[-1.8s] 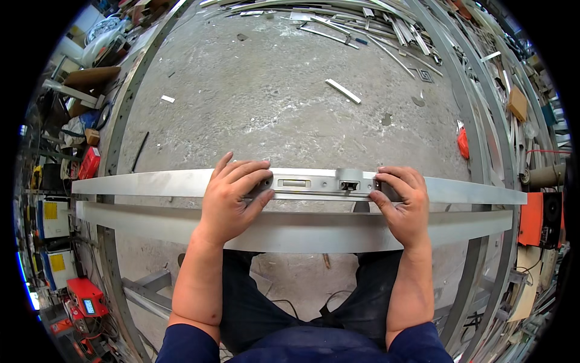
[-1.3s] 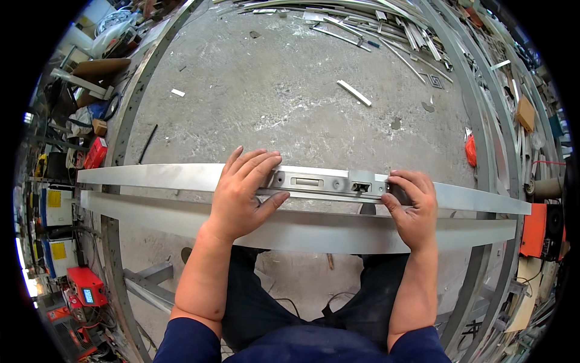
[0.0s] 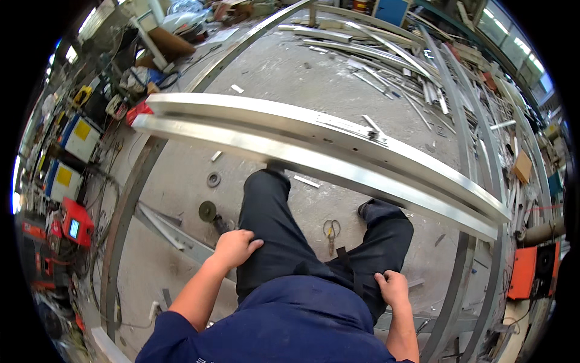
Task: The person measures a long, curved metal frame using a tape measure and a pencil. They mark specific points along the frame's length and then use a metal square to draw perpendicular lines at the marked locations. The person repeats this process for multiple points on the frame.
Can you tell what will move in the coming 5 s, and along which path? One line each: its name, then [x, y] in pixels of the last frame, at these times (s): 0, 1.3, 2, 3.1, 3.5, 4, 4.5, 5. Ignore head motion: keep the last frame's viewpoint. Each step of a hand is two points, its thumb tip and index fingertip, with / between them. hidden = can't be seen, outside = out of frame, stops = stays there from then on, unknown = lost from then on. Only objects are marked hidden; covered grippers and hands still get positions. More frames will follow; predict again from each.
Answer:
red tape measure: hidden [252, 211] [269, 202] [322, 162] [317, 144] [299, 92] [275, 115] [275, 123]
left hand: [263, 243]/[249, 245] [251, 212]/[262, 200] [276, 210]/[277, 210] [346, 156]/[338, 157] [341, 140]/[330, 139] [321, 89]/[305, 91] [298, 103]/[284, 106] [295, 111]/[283, 114]
right hand: [377, 275]/[386, 282] [349, 238]/[349, 237] [473, 255]/[470, 256] [444, 180]/[438, 180] [442, 177]/[434, 178] [404, 217]/[403, 219] stops

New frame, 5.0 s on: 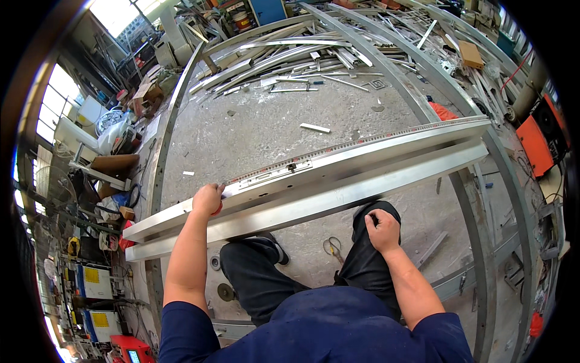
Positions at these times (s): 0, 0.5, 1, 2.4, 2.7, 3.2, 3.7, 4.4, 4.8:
red tape measure: [216, 207] [215, 208] [216, 207] [215, 207] [216, 207] [216, 209] [206, 210] [203, 206] [213, 207]
right hand: [368, 217]/[370, 217] [368, 217]/[370, 217] [368, 216]/[371, 217] [368, 215]/[371, 216] [368, 215]/[371, 216] [367, 216]/[370, 217] [371, 215]/[373, 214] [444, 284]/[445, 286] [433, 252]/[437, 245]

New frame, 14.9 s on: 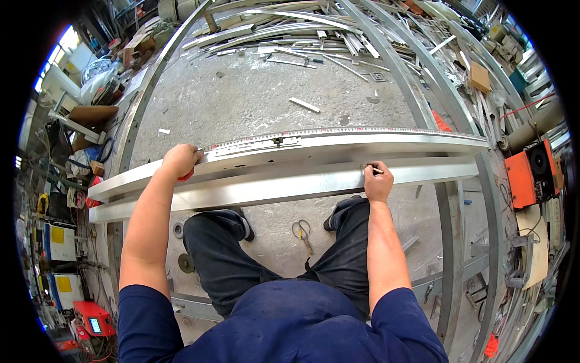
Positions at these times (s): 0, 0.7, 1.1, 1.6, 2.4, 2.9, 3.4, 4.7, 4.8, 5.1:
red tape measure: [185, 173] [184, 174] [183, 167] [192, 201] [225, 272] [222, 289] [220, 279] [223, 276] stops
short pencil: [377, 170] [379, 169] [382, 167] [405, 170] [388, 216] hidden hidden hidden hidden hidden
left hand: [201, 154]/[195, 158] [200, 155]/[195, 158] [198, 146]/[192, 149] [214, 181]/[213, 181] [247, 260]/[246, 259] [242, 274]/[239, 267] [231, 260]/[225, 257] [234, 258]/[229, 253] stops
right hand: [369, 165]/[368, 165] [372, 164]/[370, 163] [378, 160]/[373, 163] [412, 157]/[398, 152] [405, 200]/[389, 205] [344, 206]/[351, 195] [285, 151]/[288, 137] [287, 135]/[291, 132] [288, 132]/[291, 131] [289, 128]/[291, 130]

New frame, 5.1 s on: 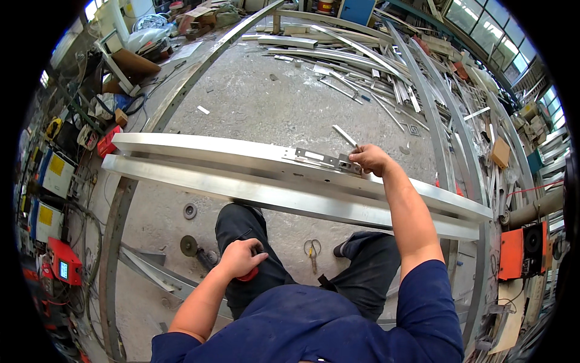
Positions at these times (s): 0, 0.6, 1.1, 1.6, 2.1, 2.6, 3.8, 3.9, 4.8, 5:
red tape measure: [247, 271] [247, 273] [268, 284] [279, 284] [296, 253] [258, 218] [272, 210] [272, 211] [251, 207] [250, 207]
short pencil: hidden hidden hidden hidden hidden hidden hidden hidden [419, 235] [403, 226]
metal lock strike plate: [326, 161] [254, 150] stops
left hand: [266, 257]/[259, 251] [265, 257]/[259, 251] [285, 265]/[278, 245] [289, 277]/[281, 273] [310, 243]/[300, 241] [273, 206]/[266, 205] [287, 202]/[280, 201] [287, 202]/[280, 201] [274, 196]/[261, 196] [273, 194]/[258, 197]
right hand: [349, 157]/[348, 159] [279, 145]/[281, 146] [282, 266]/[275, 257] [416, 239]/[413, 241] [393, 229]/[388, 234] [431, 217]/[429, 221] [428, 222]/[427, 227] [427, 222]/[427, 228] [432, 227]/[417, 225] [413, 219]/[399, 221]

